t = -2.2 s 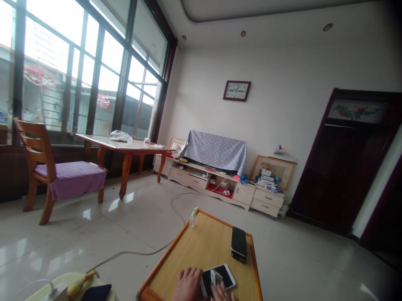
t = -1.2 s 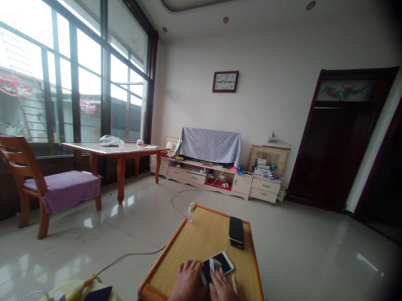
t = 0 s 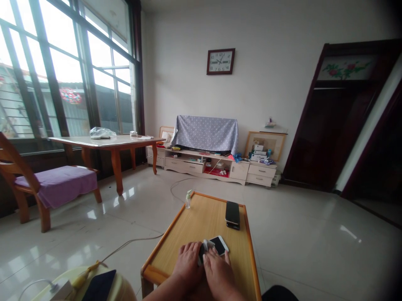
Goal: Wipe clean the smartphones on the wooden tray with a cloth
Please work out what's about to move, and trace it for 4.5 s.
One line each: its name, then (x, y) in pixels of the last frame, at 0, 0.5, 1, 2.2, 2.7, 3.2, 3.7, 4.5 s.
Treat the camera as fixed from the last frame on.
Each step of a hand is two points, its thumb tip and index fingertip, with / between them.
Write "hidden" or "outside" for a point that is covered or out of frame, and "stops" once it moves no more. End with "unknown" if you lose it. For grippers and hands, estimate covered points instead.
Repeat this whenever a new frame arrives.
small white wiping cloth: (208, 246) (207, 247) (207, 245) (213, 236) (211, 234) (211, 236) (210, 240) (212, 243)
right hand: (207, 255)/(203, 249) (206, 261)/(203, 252) (206, 257)/(204, 248) (208, 244)/(208, 239) (207, 242)/(205, 239) (210, 247)/(206, 240) (209, 251)/(206, 244) (206, 254)/(205, 249)

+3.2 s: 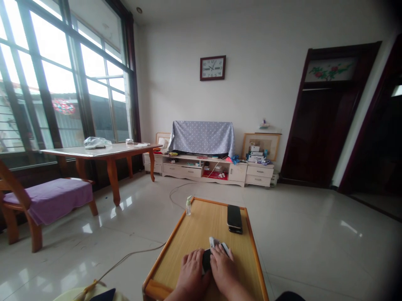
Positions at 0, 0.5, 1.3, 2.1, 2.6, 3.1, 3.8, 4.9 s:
small white wiping cloth: (214, 243) (214, 247) (215, 251) (224, 248) (217, 252) (215, 253) (224, 245) (225, 245)
right hand: (213, 256)/(209, 248) (213, 260)/(209, 252) (210, 264)/(208, 258) (220, 258)/(217, 254) (218, 261)/(214, 257) (215, 262)/(212, 259) (220, 258)/(217, 252) (219, 254)/(218, 249)

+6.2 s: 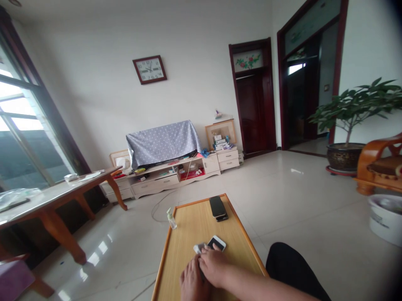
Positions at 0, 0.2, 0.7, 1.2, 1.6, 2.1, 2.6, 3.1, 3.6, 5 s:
white smartphone with silver back: (212, 250) (206, 258) (205, 260) (206, 260) (207, 258) (208, 259) (209, 258) stops
small white wiping cloth: (199, 249) (204, 240) (207, 239) (211, 240) (208, 247) (209, 248) (210, 248) (210, 247) (208, 252) (217, 247)
left hand: (204, 275)/(199, 258) (206, 274)/(199, 257) (205, 275)/(198, 258) (205, 275)/(197, 257) (205, 274)/(198, 258) (206, 274)/(198, 258) (206, 274)/(199, 259) (206, 274)/(199, 259) (205, 275)/(199, 259) (210, 276)/(206, 264)
right hand: (201, 257)/(197, 257) (202, 252)/(200, 250) (205, 251)/(203, 245) (209, 252)/(206, 247) (211, 257)/(206, 254) (211, 259)/(206, 256) (212, 261)/(208, 259) (213, 259)/(208, 256) (211, 262)/(206, 259) (222, 251)/(218, 252)

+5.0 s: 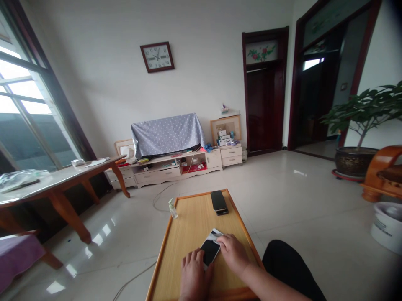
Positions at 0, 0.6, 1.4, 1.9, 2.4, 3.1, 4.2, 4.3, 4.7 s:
white smartphone with silver back: (210, 248) (205, 236) (203, 248) (203, 244) (185, 245) (191, 268) (185, 276) (191, 283) (188, 288)
small white wiping cloth: (217, 238) (222, 232) (214, 237) (217, 238) (210, 248) (195, 268) (174, 292) (177, 262) (181, 252)
left hand: (209, 264)/(205, 254) (198, 245)/(201, 252) (189, 240)/(191, 251) unknown
right hand: (222, 242)/(217, 244) (226, 224)/(223, 223) (216, 226)/(215, 225) (216, 231)/(216, 230) unknown

